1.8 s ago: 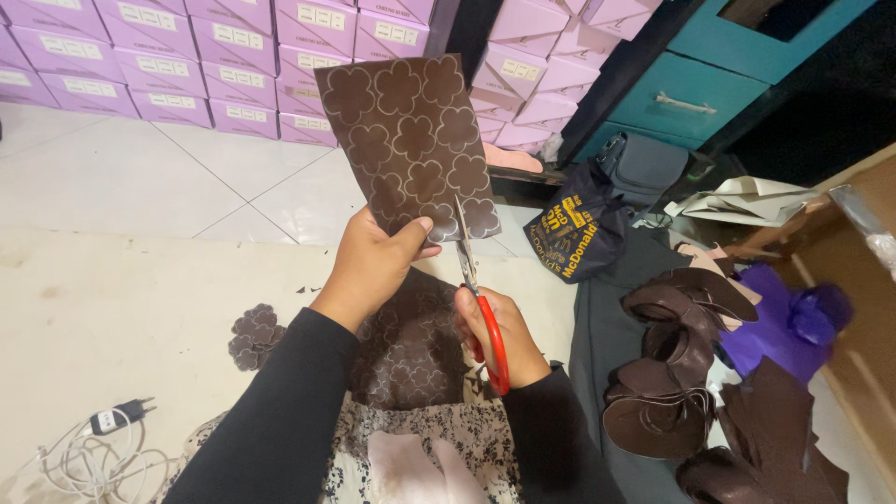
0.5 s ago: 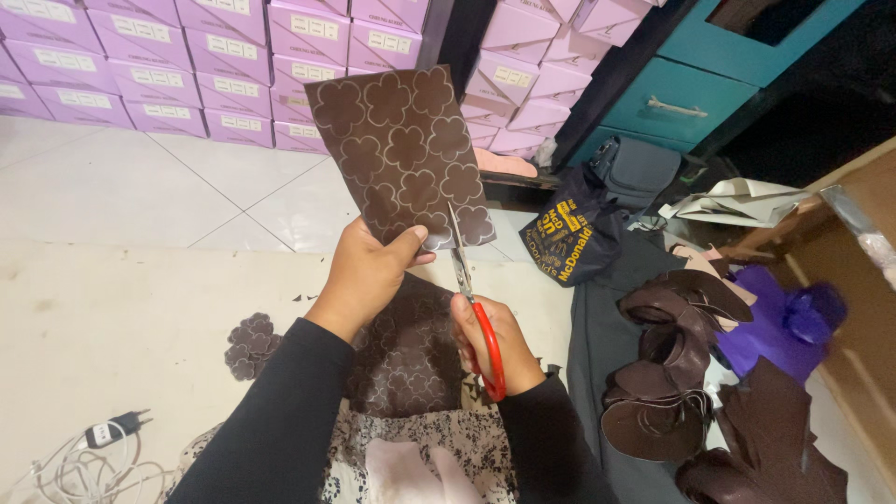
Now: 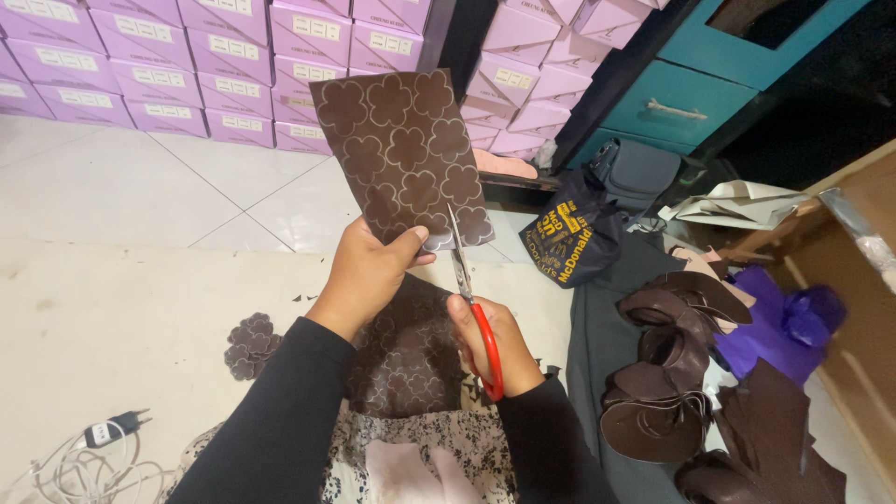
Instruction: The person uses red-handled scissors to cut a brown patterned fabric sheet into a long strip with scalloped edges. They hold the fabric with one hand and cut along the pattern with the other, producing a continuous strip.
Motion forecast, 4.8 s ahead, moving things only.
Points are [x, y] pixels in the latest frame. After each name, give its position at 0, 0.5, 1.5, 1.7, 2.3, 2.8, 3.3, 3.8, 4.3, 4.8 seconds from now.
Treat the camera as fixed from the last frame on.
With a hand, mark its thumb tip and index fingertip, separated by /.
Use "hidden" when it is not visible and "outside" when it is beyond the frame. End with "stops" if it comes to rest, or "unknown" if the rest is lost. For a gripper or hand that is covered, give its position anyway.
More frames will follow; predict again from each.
brown flower-patterned fabric sheet: [405, 160] [420, 173] [429, 179] [431, 182] [425, 184] [412, 197] [432, 213] [425, 210] [432, 220] [434, 219]
left hand: [421, 229]/[425, 213] [437, 239]/[433, 226] [442, 245]/[441, 229] [444, 249]/[445, 237] [439, 246]/[437, 230] [414, 225]/[417, 213] [439, 250]/[435, 231] [436, 246]/[434, 223] [441, 258]/[442, 235] [445, 258]/[446, 241]
right hand: [456, 299]/[463, 334] [453, 302]/[454, 330] [452, 296]/[449, 328] [455, 295]/[455, 328] [454, 296]/[460, 330] [447, 309]/[454, 334] stops

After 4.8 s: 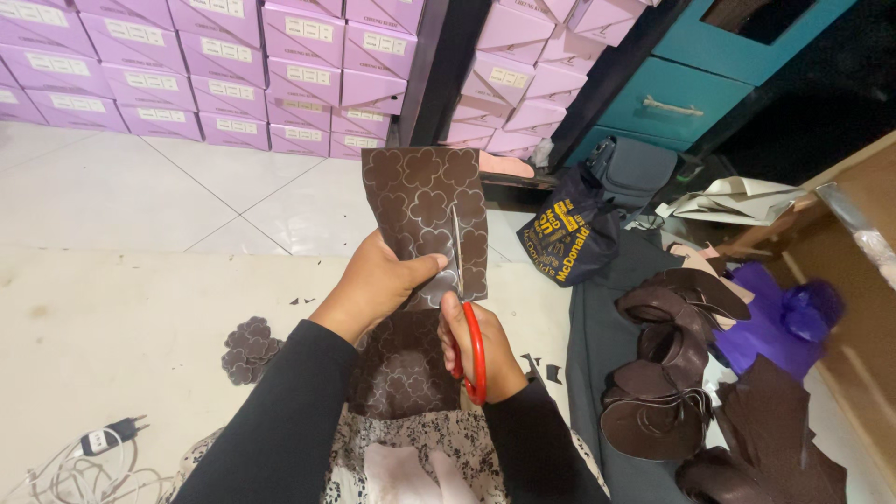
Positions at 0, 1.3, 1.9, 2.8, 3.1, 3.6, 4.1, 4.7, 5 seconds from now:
red-handled scissors: [465, 304] [472, 305] [472, 304] [470, 301] [469, 301] [475, 304] [476, 299] stops
brown flower-patterned fabric sheet: [430, 220] [432, 219] [430, 218] [423, 217] [418, 220] [443, 237] [440, 232] [448, 238] [448, 238]
left hand: [442, 260]/[442, 242] [446, 254]/[442, 236] [444, 252]/[443, 236] [437, 252]/[436, 234] [420, 232]/[420, 228] [438, 243]/[437, 233] [438, 239]/[437, 232] [449, 249]/[447, 242] [451, 247]/[452, 238]
right hand: [450, 295]/[449, 335] [469, 295]/[443, 327] [463, 298]/[451, 336] [453, 296]/[464, 337] [452, 298]/[466, 337] [465, 293]/[448, 336] [459, 292]/[467, 334] [471, 294]/[455, 327] [469, 289]/[462, 325]

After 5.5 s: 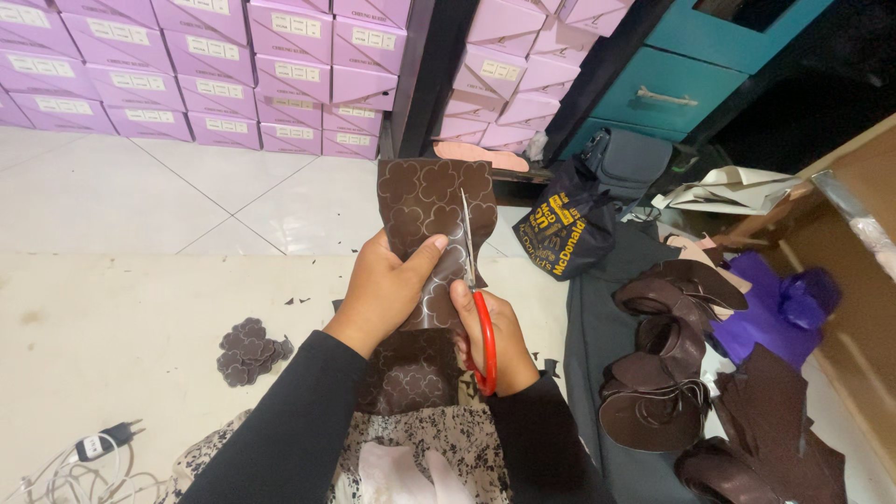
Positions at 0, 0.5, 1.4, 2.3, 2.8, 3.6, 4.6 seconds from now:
red-handled scissors: [476, 291] [457, 302] [463, 295] [465, 298] [463, 300] [465, 301] [470, 296]
brown flower-patterned fabric sheet: [437, 232] [415, 247] [424, 254] [422, 269] [419, 273] [421, 274] [433, 279]
left hand: [441, 241]/[442, 233] [415, 227]/[417, 229] [426, 233]/[428, 237] [428, 245]/[428, 252] [430, 253]/[430, 256] [427, 241]/[429, 241] [437, 247]/[438, 237]
right hand: [461, 285]/[461, 323] [439, 301]/[453, 334] [449, 290]/[454, 325] [449, 300]/[460, 331] [451, 303]/[453, 333] [452, 330]/[451, 334] [456, 314]/[456, 326]

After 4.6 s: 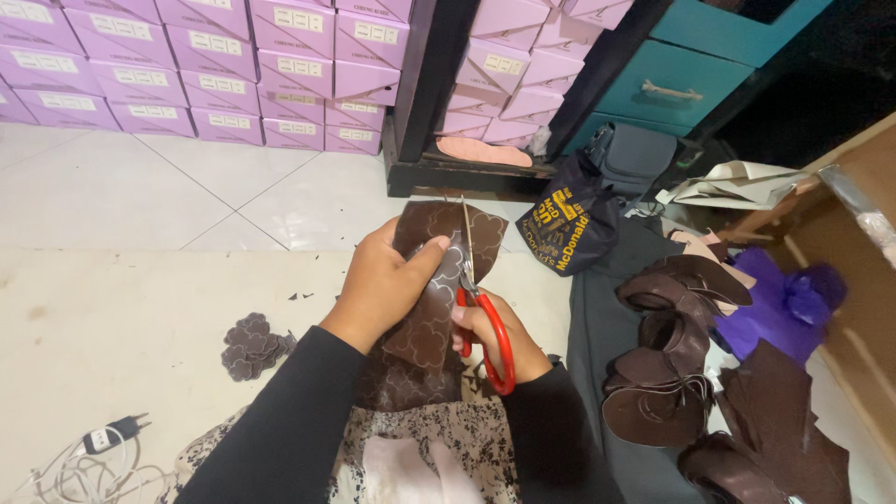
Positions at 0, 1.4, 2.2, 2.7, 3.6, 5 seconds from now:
right hand: [459, 309]/[460, 321] [458, 316]/[455, 323] [453, 315]/[451, 323] [461, 310]/[436, 301] [447, 301]/[434, 300] [448, 307]/[450, 323]

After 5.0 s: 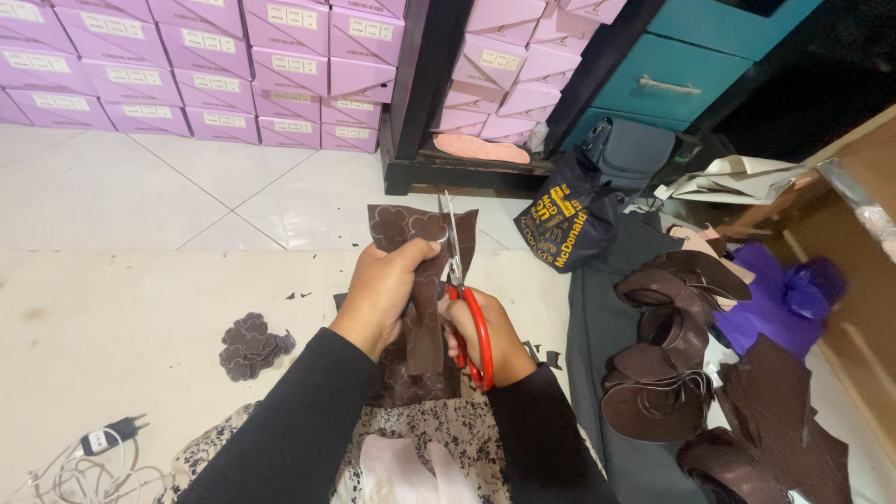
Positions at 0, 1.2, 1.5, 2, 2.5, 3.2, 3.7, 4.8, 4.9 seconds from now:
red-handled scissors: [458, 287] [461, 281] [482, 279] [532, 262] [464, 292] [453, 292] [457, 292] stops
brown flower-patterned fabric sheet: [424, 280] [420, 285] [418, 277] [468, 236] [397, 160] [403, 159] [407, 156] [405, 150] [405, 149]
left hand: [428, 243]/[435, 243] [429, 250]/[435, 261] [416, 230]/[424, 233] [443, 290]/[459, 259] [402, 225]/[407, 202] [418, 226]/[417, 203] stops
right hand: [446, 305]/[447, 322] [445, 294]/[453, 316] [442, 285]/[445, 292] [488, 269]/[486, 258] [436, 301]/[439, 315] [435, 303]/[439, 320] [446, 295]/[447, 326] [446, 295]/[457, 328] [445, 295]/[457, 327]

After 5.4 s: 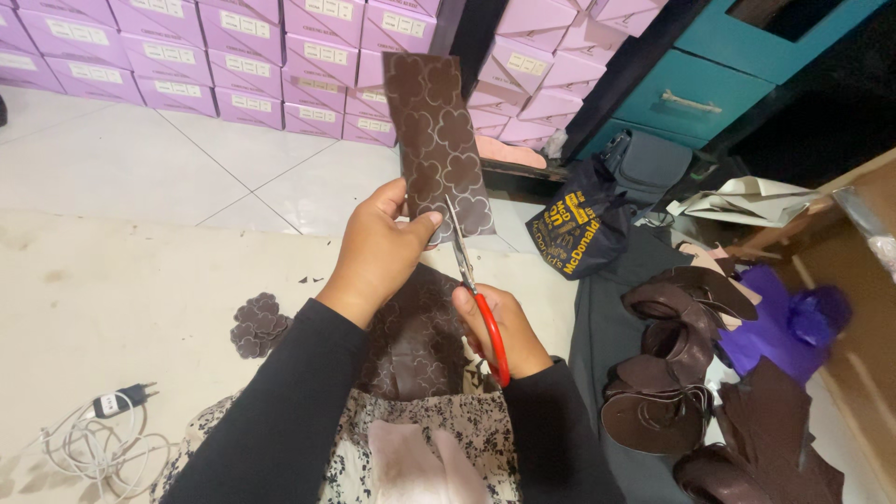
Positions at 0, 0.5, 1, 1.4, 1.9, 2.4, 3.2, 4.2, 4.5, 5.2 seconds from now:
brown flower-patterned fabric sheet: [437, 146] [451, 161] [448, 158] [453, 166] [453, 163] [452, 165] [449, 161] [441, 173] [441, 175] [462, 190]
left hand: [438, 219]/[436, 201] [447, 230]/[449, 211] [445, 227]/[447, 209] [452, 234]/[443, 186] [456, 231]/[446, 175] [456, 230]/[450, 182] [454, 229]/[450, 180] [429, 189]/[434, 192] [425, 190]/[430, 195] [443, 202]/[440, 184]
right hand: [458, 290]/[468, 323] [468, 290]/[471, 323] [462, 289]/[470, 323] [462, 293]/[463, 317] [467, 285]/[467, 317] [465, 285]/[467, 316] [464, 285]/[465, 315] [448, 295]/[448, 327] stops

